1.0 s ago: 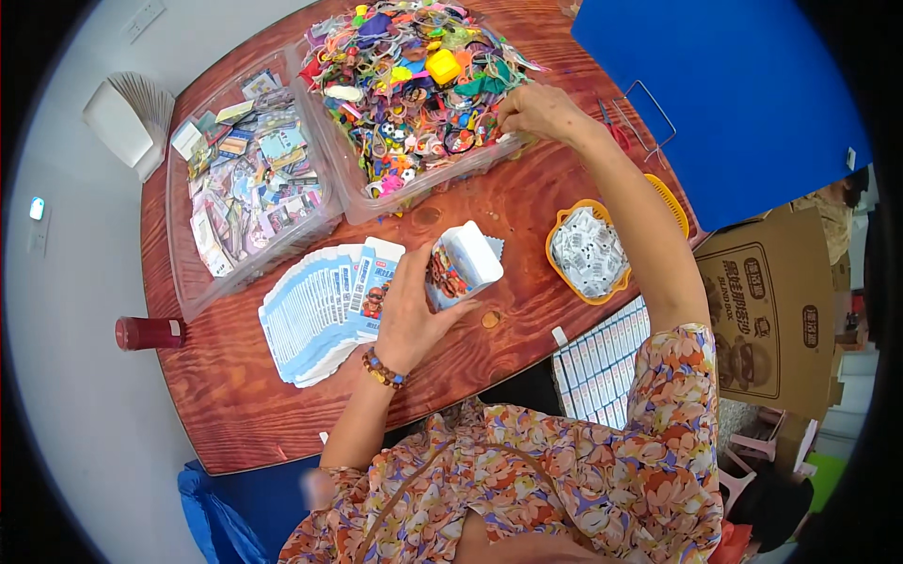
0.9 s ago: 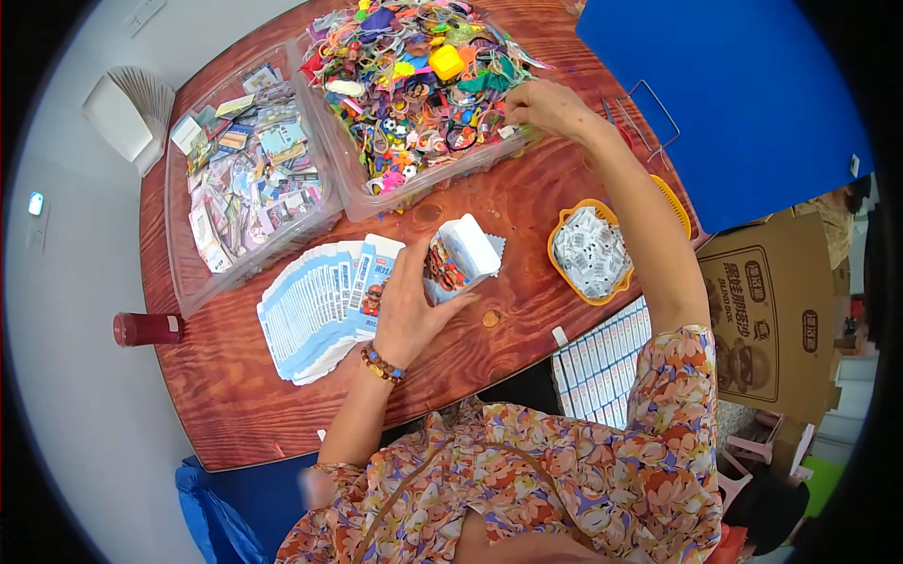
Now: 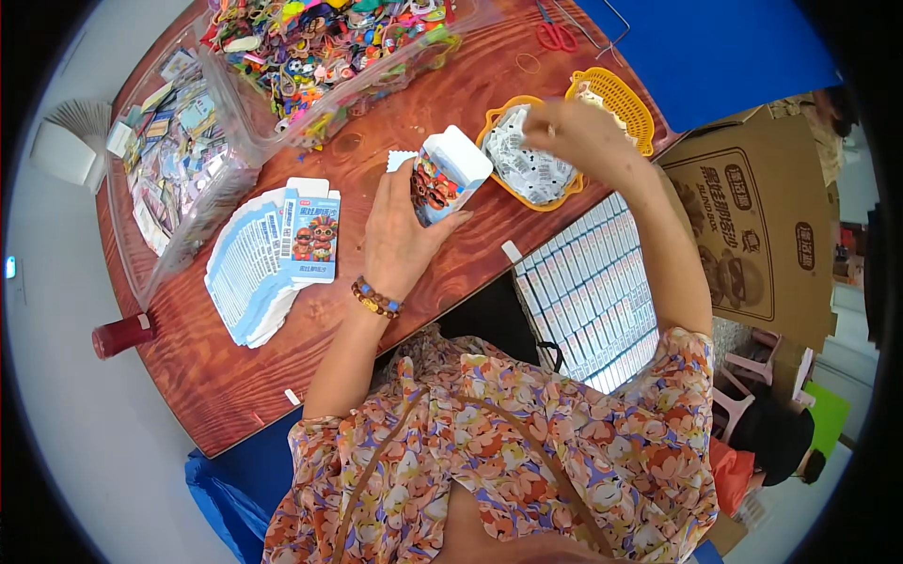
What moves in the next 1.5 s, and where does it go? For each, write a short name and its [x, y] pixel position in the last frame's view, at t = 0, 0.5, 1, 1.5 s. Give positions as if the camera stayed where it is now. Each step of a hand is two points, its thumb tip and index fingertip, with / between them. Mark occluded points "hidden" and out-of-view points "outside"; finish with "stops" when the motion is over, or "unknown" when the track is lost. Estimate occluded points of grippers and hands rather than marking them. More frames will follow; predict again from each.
small blue and white cartoon-printed carton: [446, 176] [444, 186] [447, 186] [470, 172]
left hand: [461, 216]/[414, 159] [460, 227]/[412, 170] [459, 225]/[415, 166] [467, 216]/[434, 153]
right hand: [528, 133]/[534, 127] [529, 156]/[532, 150] [527, 143]/[531, 136] [538, 134]/[528, 143]

